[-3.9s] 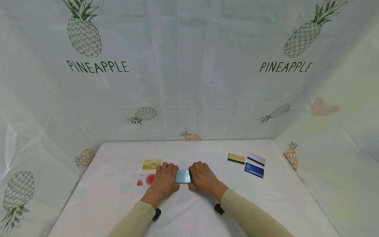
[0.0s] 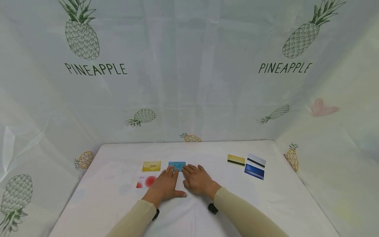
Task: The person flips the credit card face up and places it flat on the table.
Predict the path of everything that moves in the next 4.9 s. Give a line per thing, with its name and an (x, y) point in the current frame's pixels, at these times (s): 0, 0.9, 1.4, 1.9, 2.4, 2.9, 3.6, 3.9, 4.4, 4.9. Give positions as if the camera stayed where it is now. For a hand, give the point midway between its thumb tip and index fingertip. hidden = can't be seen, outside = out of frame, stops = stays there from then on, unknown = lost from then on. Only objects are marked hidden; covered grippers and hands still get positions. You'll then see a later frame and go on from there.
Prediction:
gold card with black stripe: (236, 160) (236, 160) (232, 161) (218, 166) (200, 175) (192, 179) (188, 184) stops
left hand: (182, 185) (183, 186) (182, 185) (187, 188) (199, 194) (195, 201) (188, 199) (184, 189) stops
right hand: (183, 177) (232, 172) (233, 174) (220, 180) (202, 190) (194, 196) (197, 188) stops

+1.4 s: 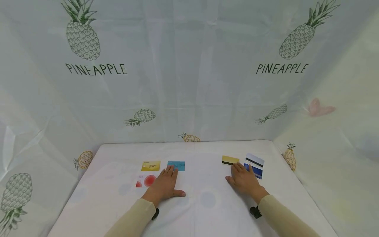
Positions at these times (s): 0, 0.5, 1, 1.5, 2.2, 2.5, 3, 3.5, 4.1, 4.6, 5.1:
gold card with black stripe: (230, 161) (216, 166) (198, 174) (191, 178) (187, 183) (187, 183) (187, 183) (187, 183) (187, 183) (187, 183) (187, 180)
left hand: (181, 185) (185, 187) (198, 193) (194, 200) (187, 198) (183, 188) (183, 188) (183, 189) (182, 187) (183, 187) (185, 182)
right hand: (232, 174) (218, 180) (201, 189) (193, 195) (195, 187) (194, 188) (194, 188) (194, 188) (194, 187) (195, 187) (193, 183)

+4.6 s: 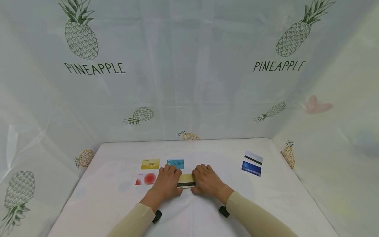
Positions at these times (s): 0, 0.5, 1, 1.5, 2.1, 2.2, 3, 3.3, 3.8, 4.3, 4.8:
gold card with black stripe: (186, 181) (186, 177) (186, 177) (187, 177) (184, 177) (184, 177) (181, 178) (180, 178) (178, 179) (174, 179) (174, 179)
left hand: (182, 185) (183, 180) (187, 180) (188, 181) (184, 180) (183, 180) (180, 181) (180, 181) (172, 182) (168, 182) (168, 182)
right hand: (194, 185) (192, 181) (189, 181) (187, 182) (189, 181) (190, 180) (188, 179) (188, 180) (187, 181) (183, 183) (183, 182)

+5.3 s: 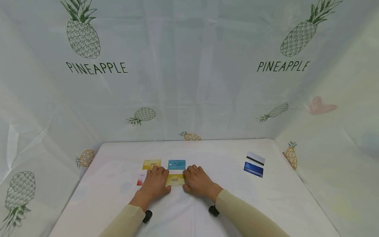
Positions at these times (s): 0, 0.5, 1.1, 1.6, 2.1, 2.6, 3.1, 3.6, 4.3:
dark blue card: (253, 169) (253, 169) (253, 169) (253, 169) (253, 169) (254, 169) (252, 169) (233, 167) (210, 173)
left hand: (169, 183) (178, 193) stops
right hand: (184, 182) (184, 189) (183, 189) (184, 189) (205, 182) (243, 178) (257, 181) (239, 179) (216, 185)

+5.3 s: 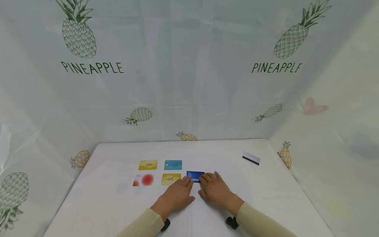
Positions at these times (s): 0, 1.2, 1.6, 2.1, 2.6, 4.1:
left hand: (195, 193) (195, 194) (193, 182) (194, 180) (193, 179) (194, 177)
right hand: (201, 187) (202, 180) (203, 180) (203, 180) (203, 181) (201, 177)

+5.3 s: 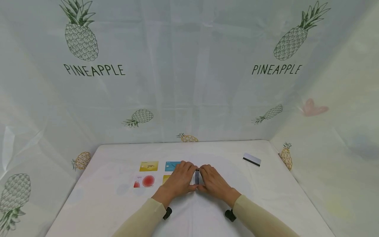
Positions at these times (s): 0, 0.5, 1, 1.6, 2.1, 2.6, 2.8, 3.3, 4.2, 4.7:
dark blue card: (197, 177) (194, 176) (193, 174) (194, 175) (196, 175) (199, 176) (200, 175) (202, 174) (202, 174) (202, 168)
left hand: (198, 181) (196, 180) (193, 178) (192, 178) (189, 178) (191, 178) (192, 178) (194, 177) (203, 189) (205, 185)
right hand: (198, 182) (197, 181) (199, 177) (198, 177) (203, 178) (205, 178) (205, 177) (208, 176) (208, 184) (207, 179)

